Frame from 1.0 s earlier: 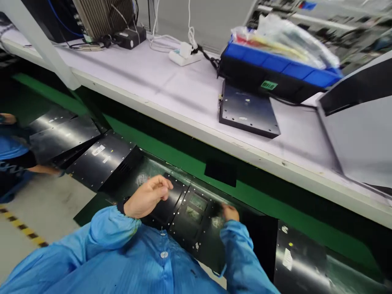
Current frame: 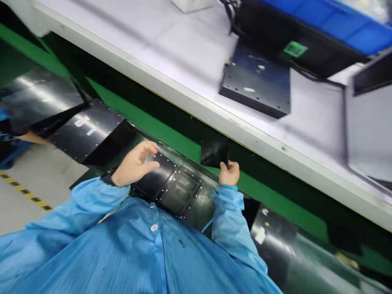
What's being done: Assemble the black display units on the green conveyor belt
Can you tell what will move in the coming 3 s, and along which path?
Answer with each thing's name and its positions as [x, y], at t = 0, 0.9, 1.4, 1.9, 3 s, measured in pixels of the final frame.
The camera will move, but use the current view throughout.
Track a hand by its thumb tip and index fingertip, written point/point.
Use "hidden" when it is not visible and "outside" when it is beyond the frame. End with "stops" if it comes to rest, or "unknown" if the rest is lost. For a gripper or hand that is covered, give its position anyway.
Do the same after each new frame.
black hinged display fixture: [167, 185] [167, 185] [167, 185] [176, 184] [177, 185]
left hand: [159, 170]/[155, 159] [182, 193]/[181, 192] [167, 200]/[167, 190] [178, 177]/[174, 177] [175, 185]/[171, 181]

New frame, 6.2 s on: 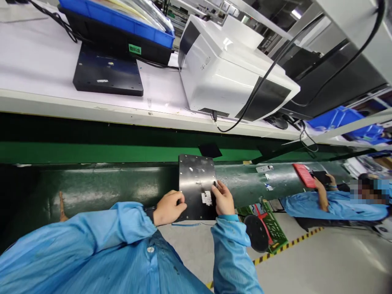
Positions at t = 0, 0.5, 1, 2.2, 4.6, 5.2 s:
black hinged display fixture: [197, 188] [204, 185] [208, 182] [209, 186] stops
black hinged display fixture: outside outside outside [109, 181] [108, 202] [70, 197]
glossy black display sheet: [210, 150] [210, 150] [210, 150] [210, 150] hidden [144, 186]
left hand: [183, 204]/[182, 205] [196, 208]/[199, 203] [152, 187]/[153, 183] [69, 194]/[71, 197] [68, 206]/[64, 208] [110, 194]/[119, 178]
right hand: [212, 185]/[215, 180] [208, 185]/[216, 181] [209, 182]/[218, 177] [99, 199]/[100, 188] unknown

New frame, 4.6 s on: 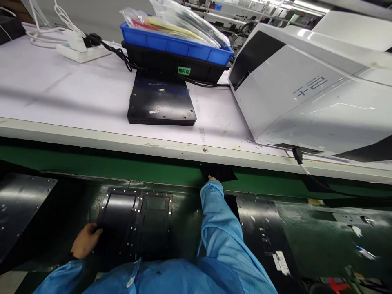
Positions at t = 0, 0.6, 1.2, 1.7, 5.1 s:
black hinged display fixture: [135, 225] [104, 240] [104, 240] [104, 240] [131, 214]
glossy black display sheet: hidden [170, 236] [143, 235] [145, 227] [159, 221]
left hand: [100, 226]/[97, 227] [144, 244]/[153, 215] [143, 238]/[147, 226] [145, 232]/[146, 227] [136, 255]/[130, 254]

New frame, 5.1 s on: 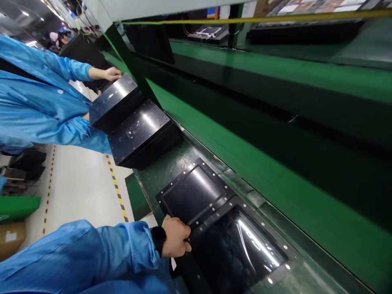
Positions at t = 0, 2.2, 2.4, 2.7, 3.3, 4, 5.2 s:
black hinged display fixture: [217, 225] [253, 254] [253, 254] [240, 247] outside hidden hidden
black hinged display fixture: [138, 131] [138, 131] [138, 131] [138, 131] [138, 131] hidden [148, 135]
left hand: [188, 249]/[183, 240] [206, 260]/[211, 239] [206, 256]/[209, 237] [206, 260]/[212, 241] outside unknown

